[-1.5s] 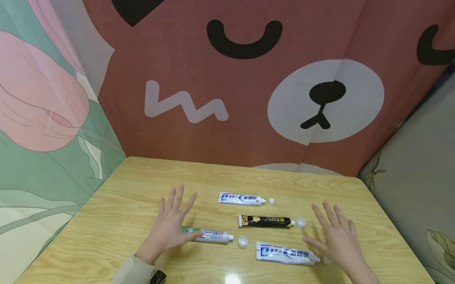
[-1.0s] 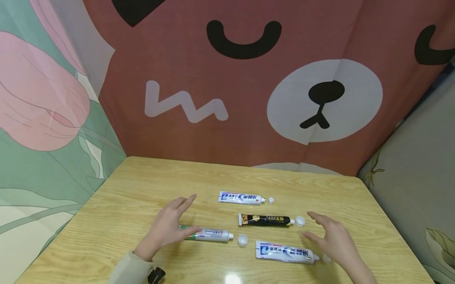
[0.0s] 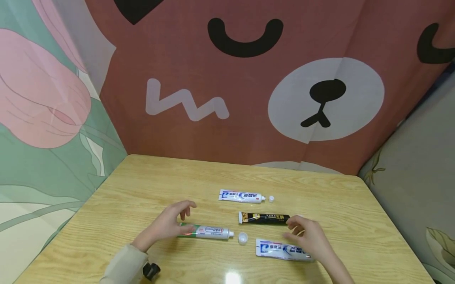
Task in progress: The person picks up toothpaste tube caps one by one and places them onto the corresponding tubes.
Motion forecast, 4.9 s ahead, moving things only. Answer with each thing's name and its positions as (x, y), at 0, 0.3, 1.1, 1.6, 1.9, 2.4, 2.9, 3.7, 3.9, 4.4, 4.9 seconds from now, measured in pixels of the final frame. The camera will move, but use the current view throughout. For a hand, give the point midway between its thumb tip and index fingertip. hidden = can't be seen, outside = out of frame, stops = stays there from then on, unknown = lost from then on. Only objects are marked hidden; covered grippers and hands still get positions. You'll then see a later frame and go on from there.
left hand: (198, 219) (198, 220) (195, 221) (196, 224) (196, 228) (197, 233) (197, 235) (197, 236) (198, 235) (200, 232) (201, 231)
right hand: (286, 231) (278, 230) (257, 234) (246, 235) (244, 239) (241, 242) (242, 244) (246, 239) (246, 237) (249, 235) (250, 235)

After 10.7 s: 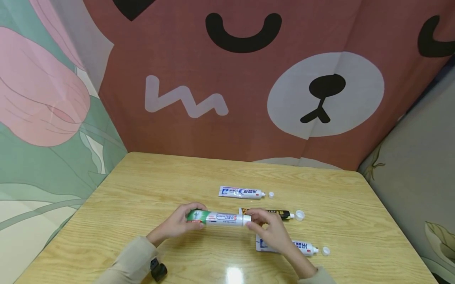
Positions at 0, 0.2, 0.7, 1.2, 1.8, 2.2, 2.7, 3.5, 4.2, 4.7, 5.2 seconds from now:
green and white toothpaste tube: (215, 218) (216, 219) (214, 218) (215, 220) (215, 219) (214, 219) (214, 221) (213, 227) stops
large white toothpaste cap: (247, 220) (247, 221) (246, 220) (246, 223) (247, 222) (246, 222) (245, 223) (242, 230) stops
right hand: (249, 219) (248, 217) (247, 222) (250, 230) (251, 228) (247, 223) (246, 226) (243, 232) (242, 234) (246, 225) (257, 210)

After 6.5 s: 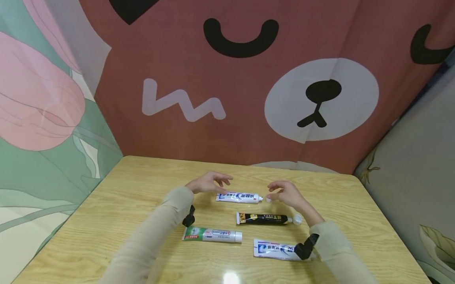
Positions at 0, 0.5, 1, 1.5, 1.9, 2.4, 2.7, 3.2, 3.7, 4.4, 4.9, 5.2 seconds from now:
left hand: (232, 186) (236, 189) (237, 193) (237, 197) (236, 198) (237, 199) (236, 197) (235, 195) (236, 194) stops
right hand: (270, 191) (272, 194) (272, 197) (270, 200) (269, 201) (269, 201) (271, 199) (273, 195) (273, 193) (271, 194) stops

